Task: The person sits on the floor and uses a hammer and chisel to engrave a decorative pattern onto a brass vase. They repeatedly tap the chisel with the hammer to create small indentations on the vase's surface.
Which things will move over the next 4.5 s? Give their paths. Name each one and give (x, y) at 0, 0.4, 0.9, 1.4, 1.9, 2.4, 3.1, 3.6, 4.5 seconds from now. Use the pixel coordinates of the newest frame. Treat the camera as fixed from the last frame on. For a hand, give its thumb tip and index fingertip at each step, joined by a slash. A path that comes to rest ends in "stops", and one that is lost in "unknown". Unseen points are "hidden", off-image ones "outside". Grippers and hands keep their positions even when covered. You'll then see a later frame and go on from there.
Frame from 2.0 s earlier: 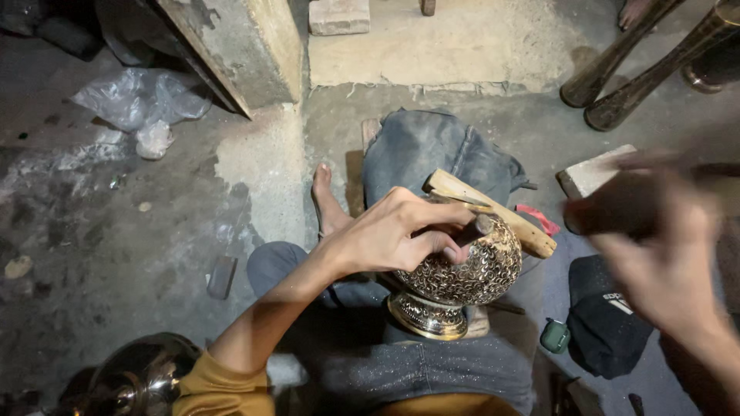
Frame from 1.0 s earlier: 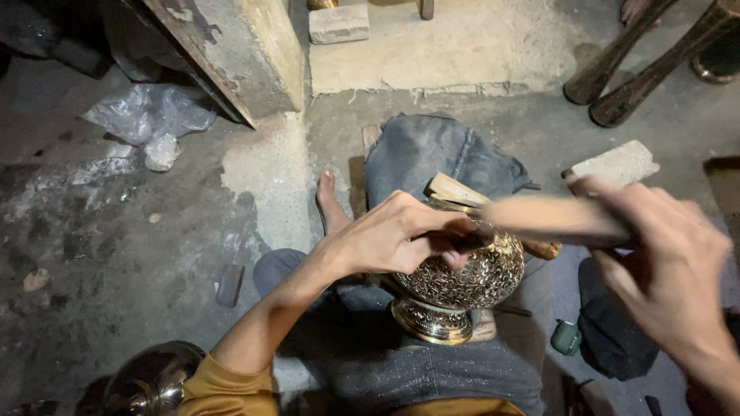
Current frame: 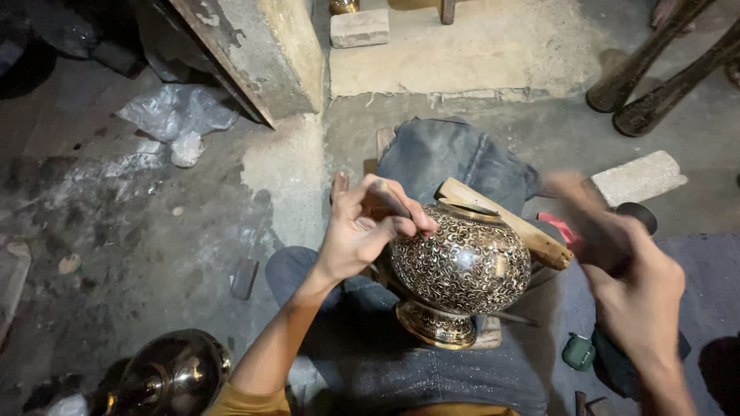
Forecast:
metal chisel with red tip: (399, 208) (460, 216) (469, 232) (475, 225) (473, 223) (477, 228) (426, 208) (384, 172) (457, 206)
flat wooden mallet stick: (590, 222) (658, 276) (534, 201) (536, 176) (523, 186) (542, 180) (501, 196) (571, 217) (572, 146)
left hand: (412, 220)/(404, 210) (443, 231)/(468, 204) (453, 239)/(471, 234) (447, 232)/(474, 207) (440, 230)/(483, 208) (449, 233)/(478, 214) (430, 218)/(443, 204) (391, 170)/(388, 165) (447, 221)/(464, 197)
right hand: (589, 264)/(608, 220) (602, 274)/(622, 274) (616, 229)/(618, 181) (587, 210)/(571, 141) (600, 218)/(593, 165) (602, 230)/(607, 169) (570, 239)/(550, 171) (519, 265)/(534, 235) (585, 188)/(605, 151)

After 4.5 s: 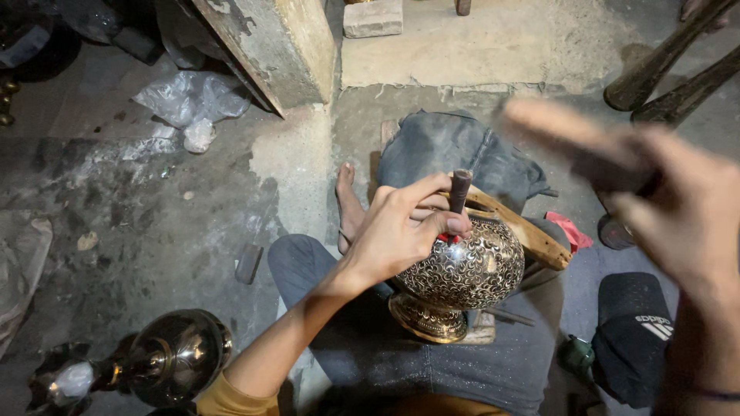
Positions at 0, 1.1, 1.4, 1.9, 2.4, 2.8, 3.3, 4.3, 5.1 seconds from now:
metal chisel with red tip: (457, 201) (458, 203) (461, 204) (463, 208) (460, 208) (457, 206) (481, 218) (474, 223) (490, 218)
flat wooden mallet stick: (580, 144) (488, 160) (501, 151) (502, 143) (508, 135) (636, 186) (665, 200) (510, 196) (604, 206)
left hand: (446, 216)/(465, 192) (447, 219)/(466, 195) (448, 220)/(467, 193) (448, 220)/(468, 199) (443, 223)/(461, 205) (447, 217)/(463, 198) (454, 223)/(484, 210) (454, 226)/(469, 224) (470, 228)/(481, 215)
right hand: (592, 188)/(615, 150) (543, 183)/(528, 131) (561, 180)/(537, 112) (553, 197)/(547, 125) (536, 207)/(516, 131) (576, 231)/(600, 203) (592, 201)/(620, 169) (557, 233)/(538, 161) (586, 228)/(592, 199)

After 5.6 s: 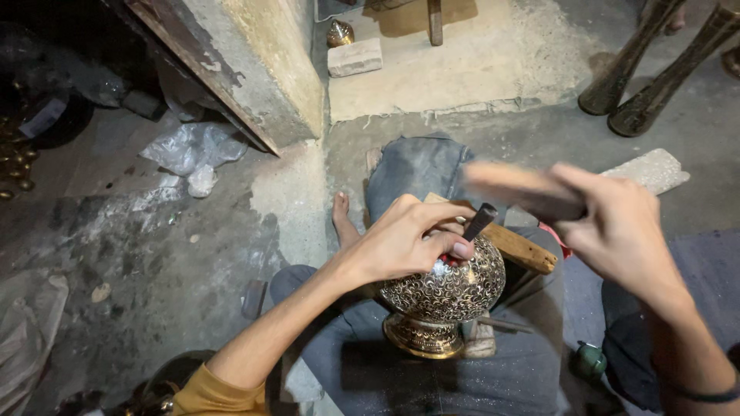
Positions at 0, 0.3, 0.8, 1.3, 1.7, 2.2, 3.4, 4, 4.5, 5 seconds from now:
metal chisel with red tip: (473, 228) (473, 229) (472, 234) (475, 230) (478, 228) (484, 227) (444, 227) (460, 228) stops
flat wooden mallet stick: (526, 191) (576, 149) (501, 202) (555, 184) (561, 170) (525, 196) (692, 201) (479, 163) (536, 150) (598, 112)
left hand: (454, 236)/(475, 215) (454, 237)/(474, 221) (454, 238)/(469, 229) (458, 238)/(476, 226) (463, 236)/(479, 224) (460, 231)/(476, 224) (442, 246)/(454, 211) (446, 238)/(468, 216) stops
right hand: (549, 222)/(537, 182) (533, 220)/(520, 187) (522, 219)/(526, 196) (555, 214)/(556, 180) (540, 217)/(541, 191) (543, 217)/(546, 187) (619, 226)/(624, 224) (560, 190)/(525, 146) (532, 187)/(519, 158) (566, 178)/(576, 141)

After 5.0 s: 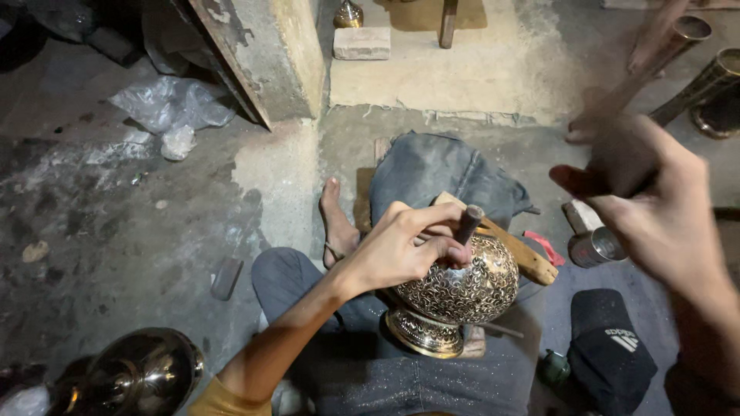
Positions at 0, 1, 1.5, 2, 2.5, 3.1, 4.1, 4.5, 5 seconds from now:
metal chisel with red tip: (465, 230) (473, 233) (472, 235) (471, 239) (471, 241) (463, 239) (459, 245) (463, 244) (457, 255)
flat wooden mallet stick: (613, 139) (527, 186) (571, 156) (663, 146) (572, 204) (504, 201) (491, 213) (581, 168) (473, 226)
left hand: (450, 241)/(473, 223) (448, 241)/(474, 218) (452, 243)/(474, 221) (447, 242)/(471, 226) (452, 247)/(477, 231) (442, 251)/(464, 226) (439, 245)/(459, 251) (441, 249)/(464, 232) (428, 259)/(467, 229)
right hand: (572, 196)/(587, 162) (588, 233)/(566, 180) (572, 222)/(586, 155) (562, 210)/(574, 193) (576, 256)/(560, 221) (574, 232)/(564, 189) (551, 237)/(535, 189) (571, 222)/(573, 172) (542, 254)/(534, 199)

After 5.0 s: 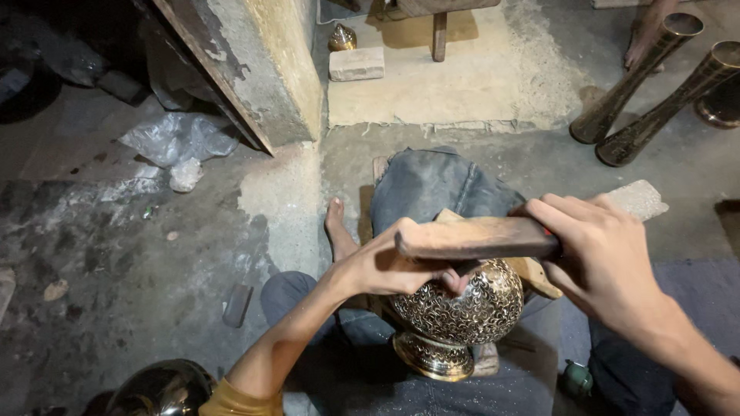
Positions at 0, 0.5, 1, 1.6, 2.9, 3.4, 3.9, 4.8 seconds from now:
metal chisel with red tip: (462, 269) (472, 258) (430, 258) (430, 259) (430, 265) (350, 211) (361, 205) (403, 285)
flat wooden mallet stick: (478, 238) (523, 225) (606, 200) (447, 210) (463, 223) (558, 271) (550, 270) (607, 293)
round engraved brass vase: (454, 304) (454, 304) (454, 304) (454, 304) (454, 304) (447, 294) (454, 288) (456, 296)
left hand: (434, 275)/(471, 243) (447, 270)/(477, 249) (428, 270)/(432, 259) (427, 263)/(434, 257) (414, 270)/(431, 264) (361, 213)/(352, 204) (368, 199)/(358, 195) (420, 293)/(413, 288)
right hand: (550, 262)/(537, 207) (574, 263)/(555, 208) (583, 230)/(612, 172) (539, 218)/(473, 158) (534, 247)/(487, 185) (516, 301)/(529, 287) (516, 302)/(529, 284) (571, 306)/(575, 300)

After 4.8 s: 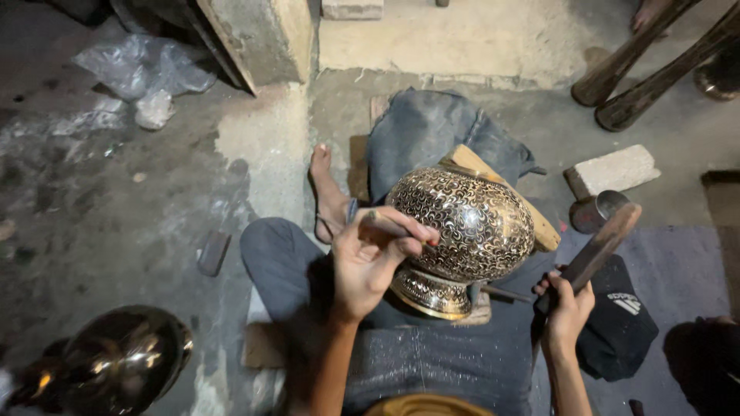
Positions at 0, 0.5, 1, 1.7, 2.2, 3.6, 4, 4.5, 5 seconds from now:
metal chisel with red tip: (399, 230) (419, 228) hidden hidden (425, 206) (426, 210) (425, 214) (435, 212) (446, 210)
flat wooden mallet stick: (592, 257) (687, 248) (463, 185) (436, 183) (457, 170) (431, 166) (427, 156) (441, 196) (638, 232)
left hand: (416, 239)/(409, 233) (431, 230)/(428, 225) (442, 210)/(443, 207) (441, 210)/(445, 203) (441, 210)/(443, 201) (436, 213)/(436, 213) (436, 216)/(434, 209) (437, 218)/(442, 220) (448, 218)/(453, 201)
right hand: (556, 268)/(560, 263) (612, 255)/(659, 232) (589, 151)/(531, 118) (581, 148)/(503, 123) (589, 161)/(517, 115) (612, 115)/(471, 107) (560, 169)/(511, 91) (561, 185)/(501, 142) (555, 270)/(594, 253)

